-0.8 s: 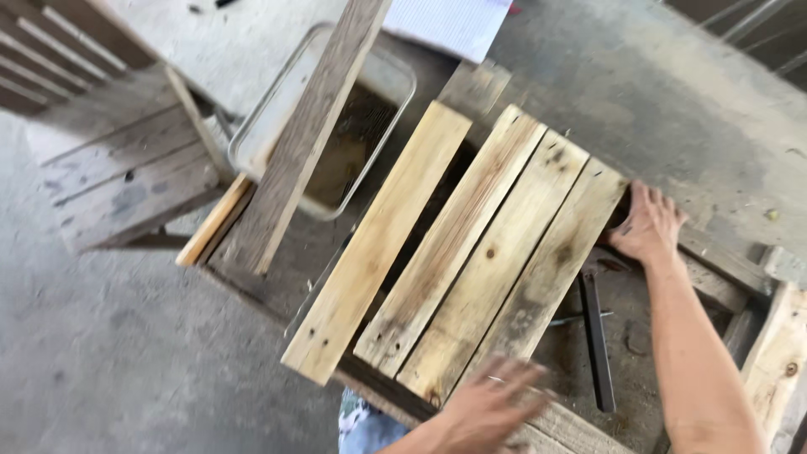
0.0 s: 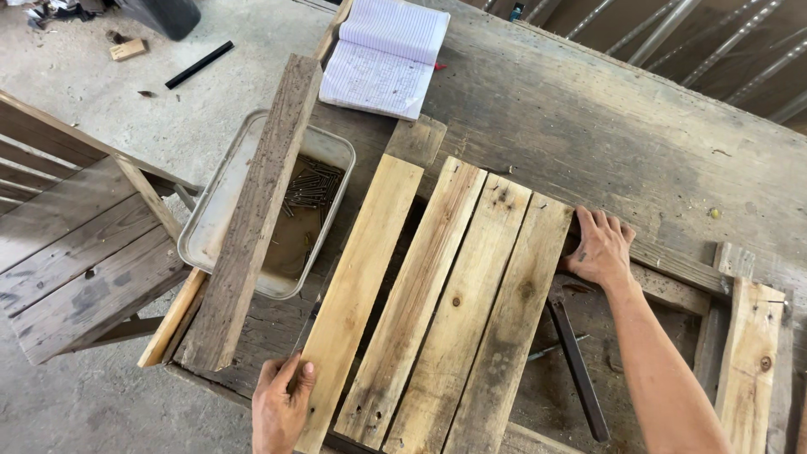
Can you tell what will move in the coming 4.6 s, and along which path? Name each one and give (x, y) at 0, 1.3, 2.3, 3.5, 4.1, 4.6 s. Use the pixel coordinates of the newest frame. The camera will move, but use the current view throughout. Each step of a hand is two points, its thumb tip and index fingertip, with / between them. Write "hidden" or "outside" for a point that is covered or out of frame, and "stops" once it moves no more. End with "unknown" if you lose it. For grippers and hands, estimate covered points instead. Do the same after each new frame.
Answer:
short pale yellow wooden plank: (356, 303) (385, 281) (384, 302) (392, 287) (394, 275) (399, 281)
left hand: (311, 366)/(298, 351) (328, 376)/(314, 361) (333, 386)/(312, 362) (338, 386)/(322, 361) (343, 379)/(330, 363) (344, 384)/(332, 363)
right hand: (577, 251)/(580, 208) (594, 248)/(612, 208) (597, 252)/(603, 205) (599, 245)/(614, 205) (595, 247)/(617, 199) (615, 276)/(642, 242)

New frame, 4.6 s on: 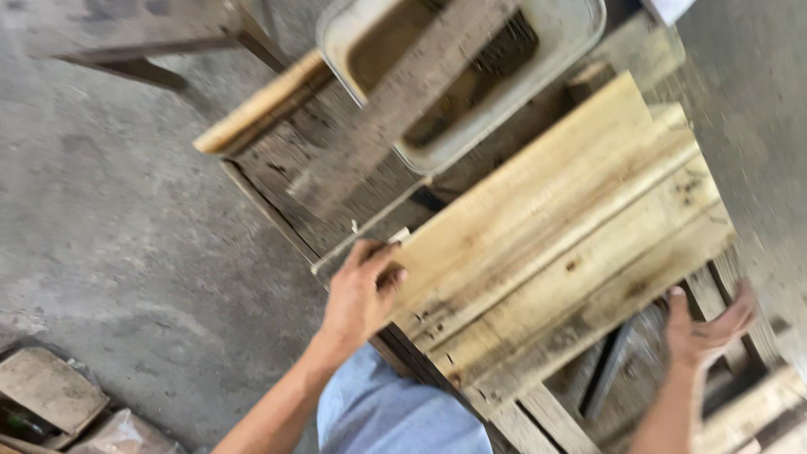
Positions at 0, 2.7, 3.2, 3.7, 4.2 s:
short pale yellow wooden plank: (508, 204) (469, 189) (453, 181) (460, 184) (489, 187)
left hand: (403, 273)/(398, 246) (546, 99)/(541, 80) (537, 97)/(523, 73) (544, 98)/(524, 74) (559, 99)/(545, 79)
right hand: (672, 297)/(727, 287) (490, 385)/(506, 372) (478, 394)/(492, 375) (640, 283)/(712, 244) (645, 287)/(708, 247)

